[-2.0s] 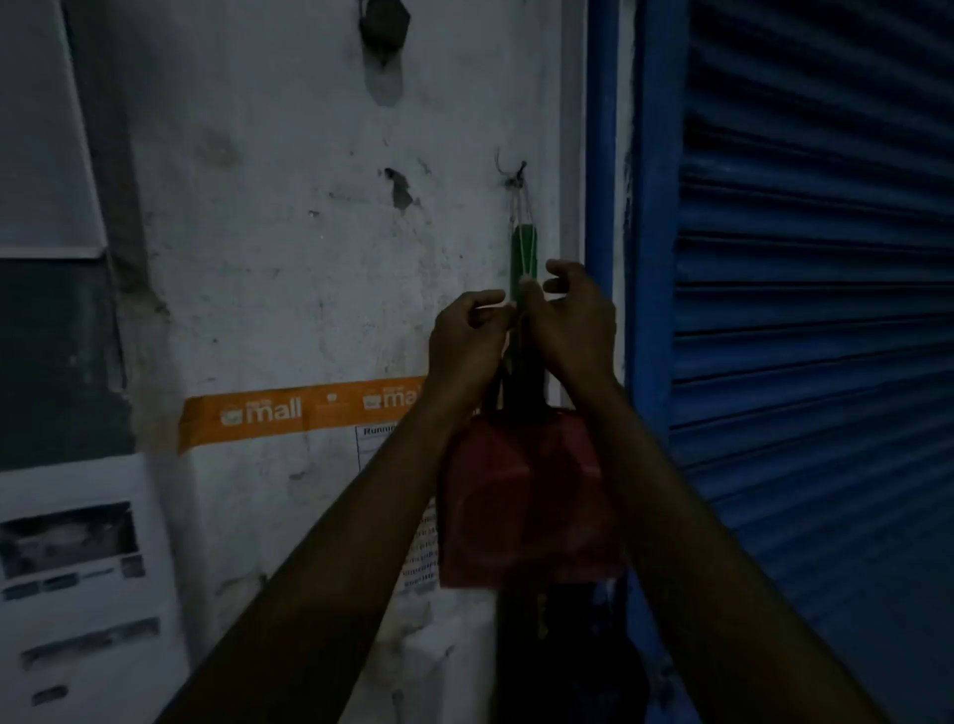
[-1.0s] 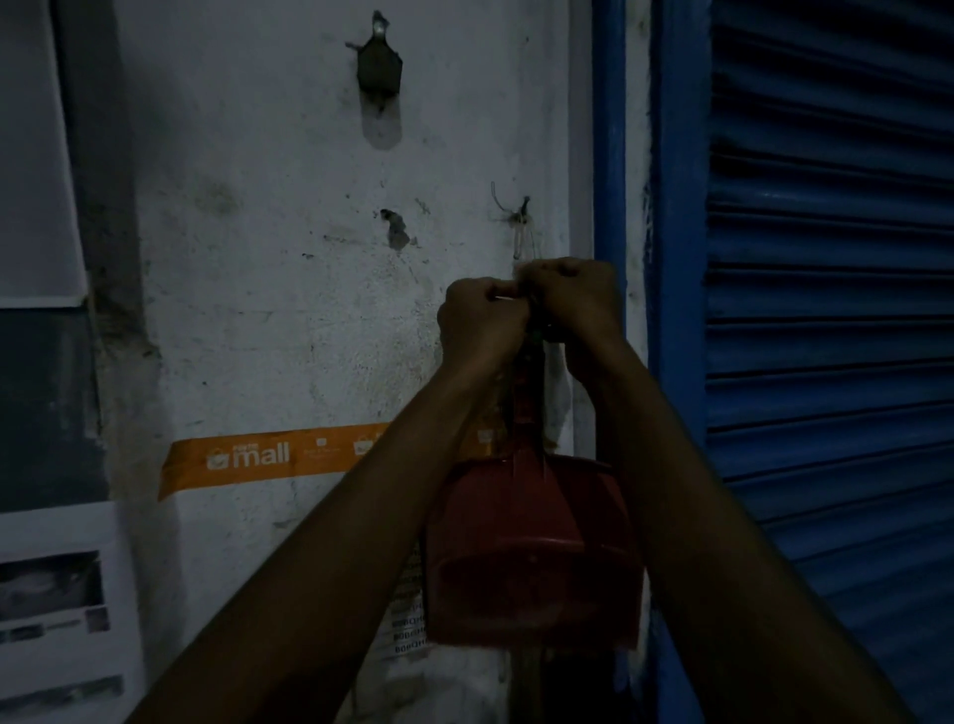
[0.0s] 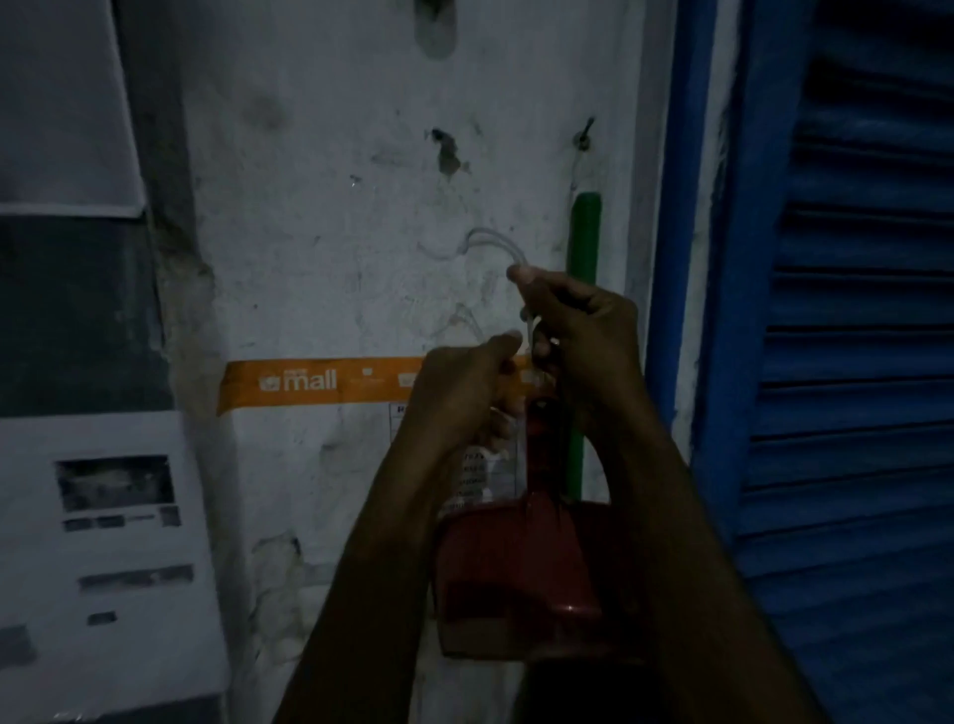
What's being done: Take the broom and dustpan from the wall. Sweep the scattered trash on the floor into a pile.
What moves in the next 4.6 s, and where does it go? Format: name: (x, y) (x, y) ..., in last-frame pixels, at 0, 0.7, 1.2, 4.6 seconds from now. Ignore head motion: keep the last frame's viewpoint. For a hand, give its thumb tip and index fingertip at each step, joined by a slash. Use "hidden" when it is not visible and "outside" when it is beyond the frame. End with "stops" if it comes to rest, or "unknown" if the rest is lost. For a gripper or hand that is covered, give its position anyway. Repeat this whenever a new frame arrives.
red plastic dustpan: (534, 567) (523, 660) (523, 654) hidden
green-handled broom: (574, 455) (574, 455) (565, 477) hidden
left hand: (513, 333)/(518, 374) (480, 504)/(511, 528) (515, 503)/(538, 513) unknown
right hand: (523, 278)/(519, 279) (522, 483)/(502, 540) (560, 381)/(549, 397) unknown

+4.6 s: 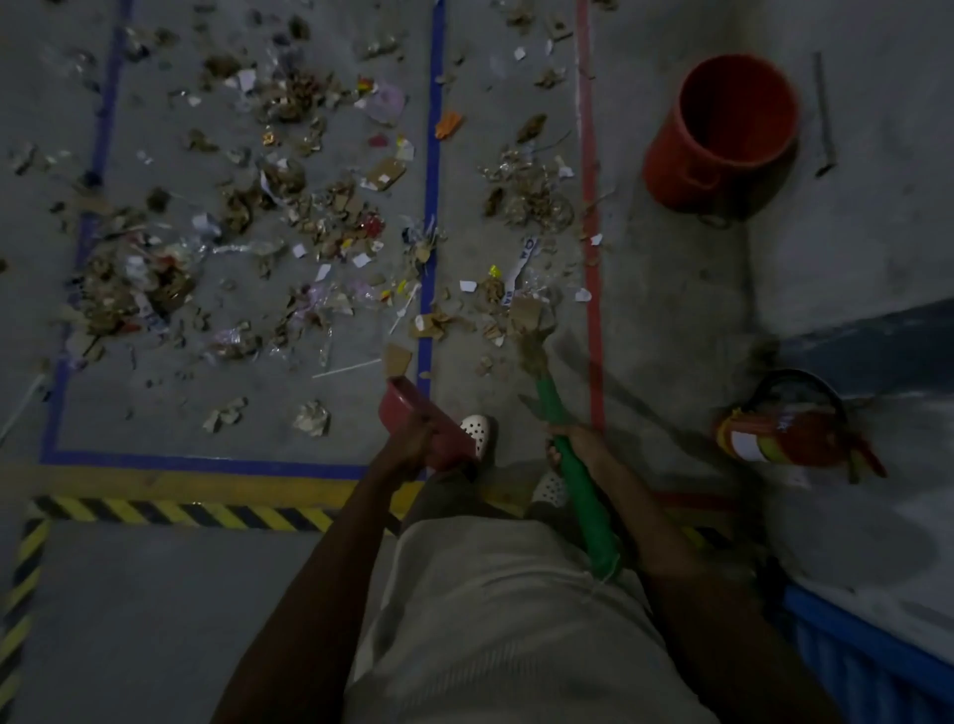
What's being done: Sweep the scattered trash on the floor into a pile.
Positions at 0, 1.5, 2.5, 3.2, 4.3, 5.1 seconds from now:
red plastic dustpan: (425, 422) (271, 637) (193, 535) (177, 515) outside outside
green-handled broom: (555, 411) (312, 527) (259, 449) (186, 412) (1, 447) outside
paper and cardboard trash scraps: (291, 209) (291, 209) (122, 297) (133, 273) outside outside
left hand: (443, 428)/(444, 430) (290, 637)/(303, 650) (207, 549)/(240, 555) (192, 528)/(216, 541) outside/(22, 596) outside
right hand: (549, 436)/(553, 440) (357, 539)/(359, 541) (300, 490)/(307, 482) (228, 430)/(240, 428) (42, 465)/(68, 457) outside

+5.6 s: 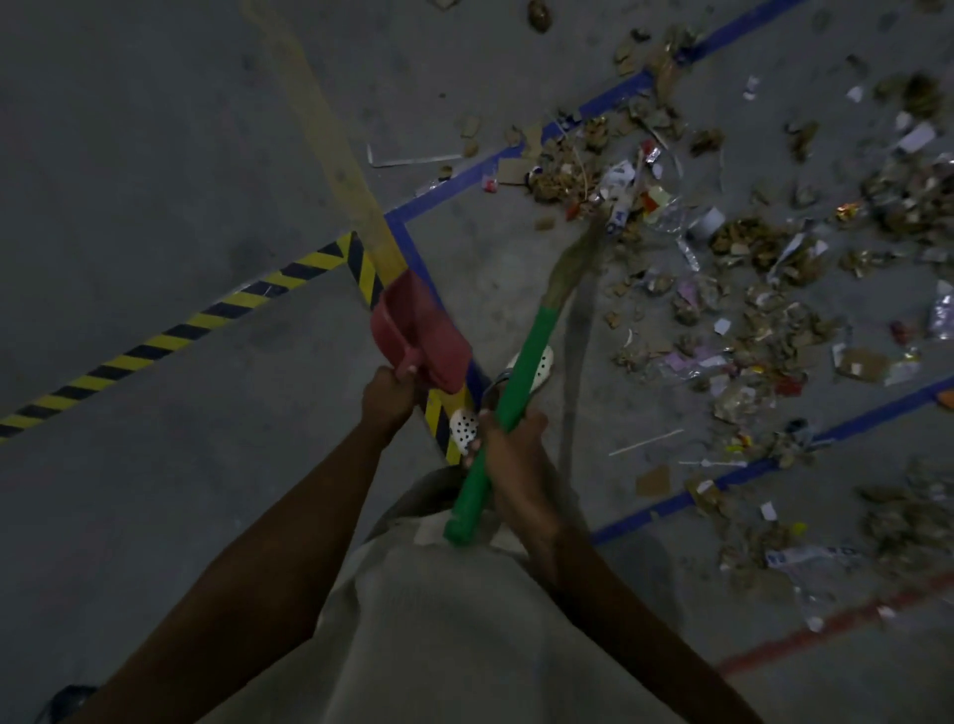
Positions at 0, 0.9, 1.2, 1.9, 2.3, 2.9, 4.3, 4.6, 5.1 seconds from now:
red plastic dustpan: (419, 334) (208, 308) (188, 242) (172, 180) (226, 134) (244, 28) outside outside outside
green-handled broom: (534, 351) (268, 269) (331, 200) (226, 170) (390, 132) outside outside outside outside
paper and cardboard trash scraps: (715, 254) (539, 180) (530, 149) (545, 128) (542, 61) (742, 240) (742, 240) outside outside
left hand: (411, 364)/(404, 387) (208, 325)/(228, 349) (184, 269)/(195, 296) (167, 195)/(181, 230) (214, 156)/(214, 186) (213, 53)/(215, 91) outside outside outside
right hand: (484, 412)/(503, 405) (302, 311)/(308, 311) (334, 256)/(325, 251) (239, 224)/(260, 214) (380, 194)/(380, 195) (243, 50)/(277, 69) outside outside outside

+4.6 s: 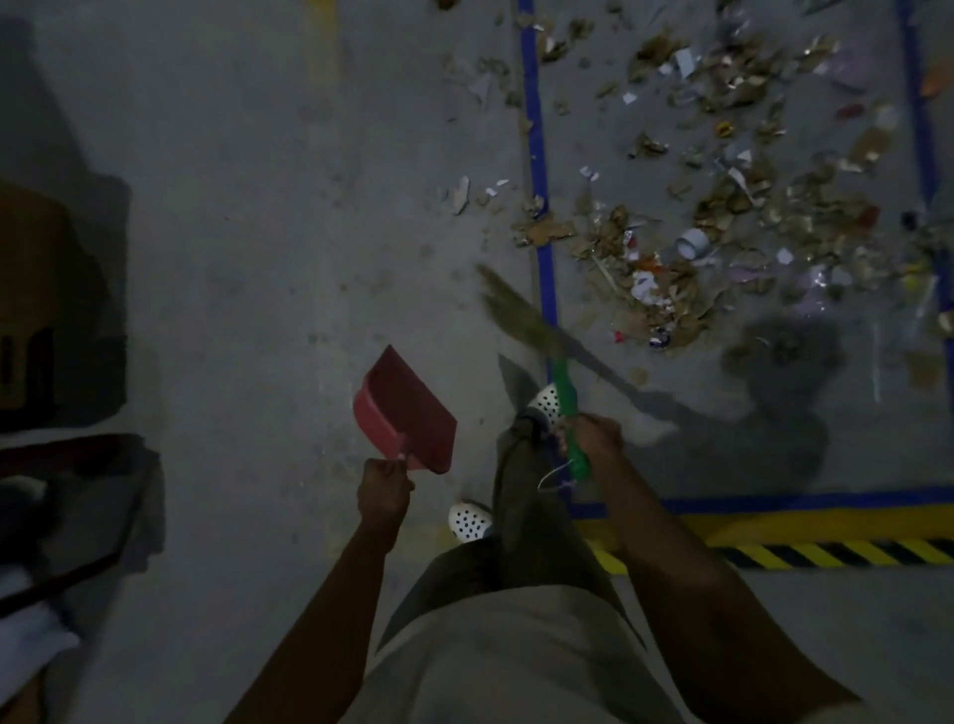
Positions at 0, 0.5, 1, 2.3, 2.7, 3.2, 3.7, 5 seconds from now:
red plastic dustpan: (404, 412) (449, 296) (346, 232) (381, 155) (450, 111) (470, 72) (416, 9) outside
green-handled broom: (559, 370) (543, 295) (422, 180) (573, 195) (555, 85) (594, 70) outside outside
paper and cardboard trash scraps: (723, 216) (770, 139) (681, 73) (683, 71) outside outside outside outside
left hand: (398, 451)/(397, 472) (427, 329)/(421, 353) (336, 257)/(329, 286) (366, 173)/(348, 187) (431, 120)/(408, 142) (454, 81)/(432, 107) (396, 23)/(380, 58) outside
right hand: (564, 423)/(566, 431) (499, 376)/(524, 369) (430, 226)/(437, 223) (543, 217)/(550, 237) (492, 130)/(511, 144) (560, 115)/(565, 114) (476, 45)/(491, 51) outside

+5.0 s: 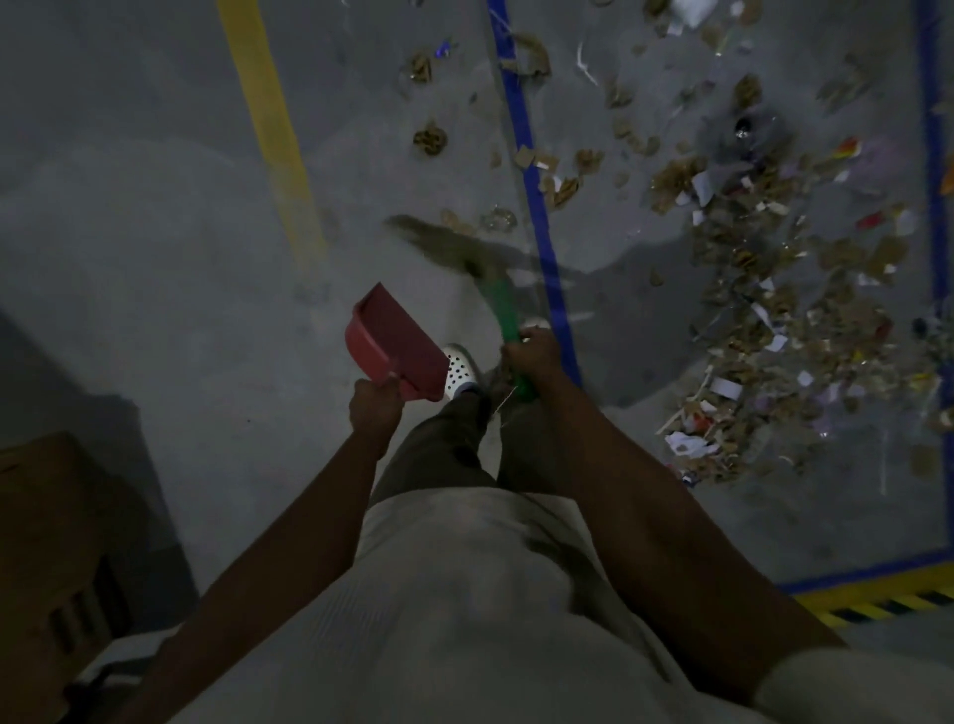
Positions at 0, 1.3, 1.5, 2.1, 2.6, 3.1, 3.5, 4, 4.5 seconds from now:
red plastic dustpan: (395, 343) (319, 160) (288, 122) (327, 85) (407, 129) (468, 152) (370, 103) (130, 16) outside
green-handled broom: (499, 299) (446, 87) (462, 70) (530, 134) (508, 131) (714, 171) (503, 43) outside outside
paper and cardboard trash scraps: (760, 299) (761, 123) (732, 76) (768, 130) (850, 163) (918, 169) (757, 162) stops
left hand: (397, 365)/(390, 394) (308, 179)/(314, 224) (281, 143)/(285, 188) (315, 100)/(306, 147) (397, 148)/(384, 195) (455, 172)/(444, 213) (348, 122)/(350, 168) (131, 32)/(152, 96) outside/(187, 56)
right hand: (508, 355)/(512, 350) (435, 165)/(452, 164) (396, 168)/(435, 166) (486, 181)/(506, 191) (543, 218)/(545, 211) (629, 210)/(678, 225) (507, 159)/(523, 134) (301, 72)/(314, 45) outside/(341, 2)

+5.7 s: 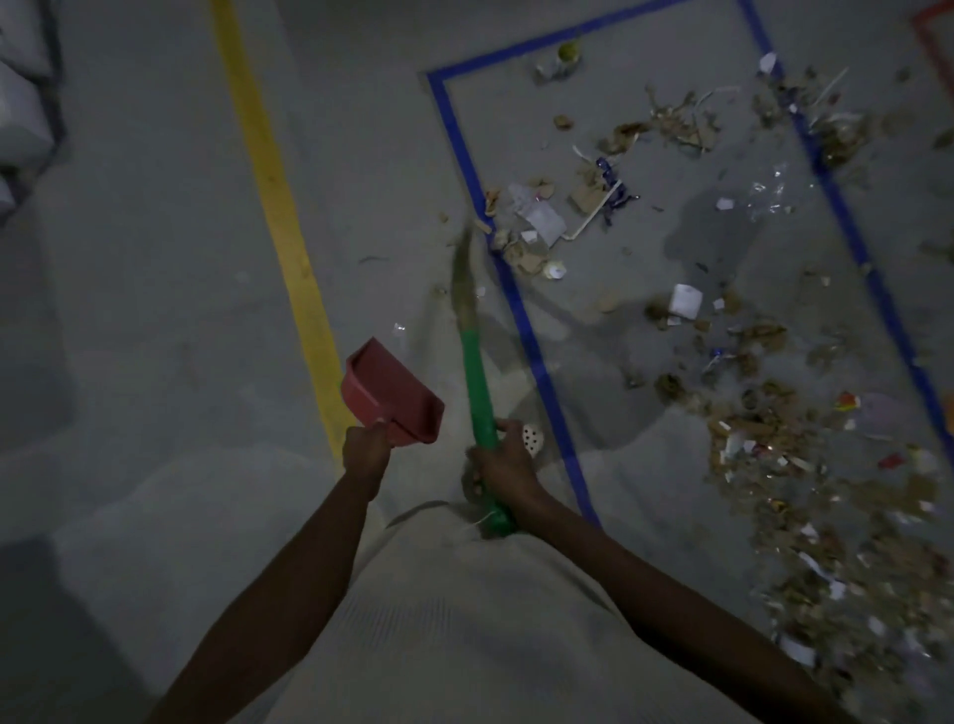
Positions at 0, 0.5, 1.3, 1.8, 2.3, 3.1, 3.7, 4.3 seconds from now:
red plastic dustpan: (391, 394) (336, 445) (368, 344) (352, 283) (335, 218) (329, 154) (357, 189) (468, 77)
green-handled broom: (474, 366) (398, 408) (533, 303) (379, 275) (466, 265) (383, 141) (456, 168) (637, 157)
paper and cardboard trash scraps: (790, 455) (790, 455) (739, 422) (703, 358) (672, 301) (643, 267) (676, 196) (770, 178)
left hand: (374, 418)/(371, 445) (344, 475)/(343, 497) (370, 366)/(367, 385) unknown
right hand: (463, 455)/(479, 430) (423, 452)/(423, 445) (484, 378)/(515, 371) (416, 320)/(422, 332) (476, 281)/(480, 296) (388, 200)/(401, 206) (461, 198)/(475, 214) (569, 151)/(594, 188)

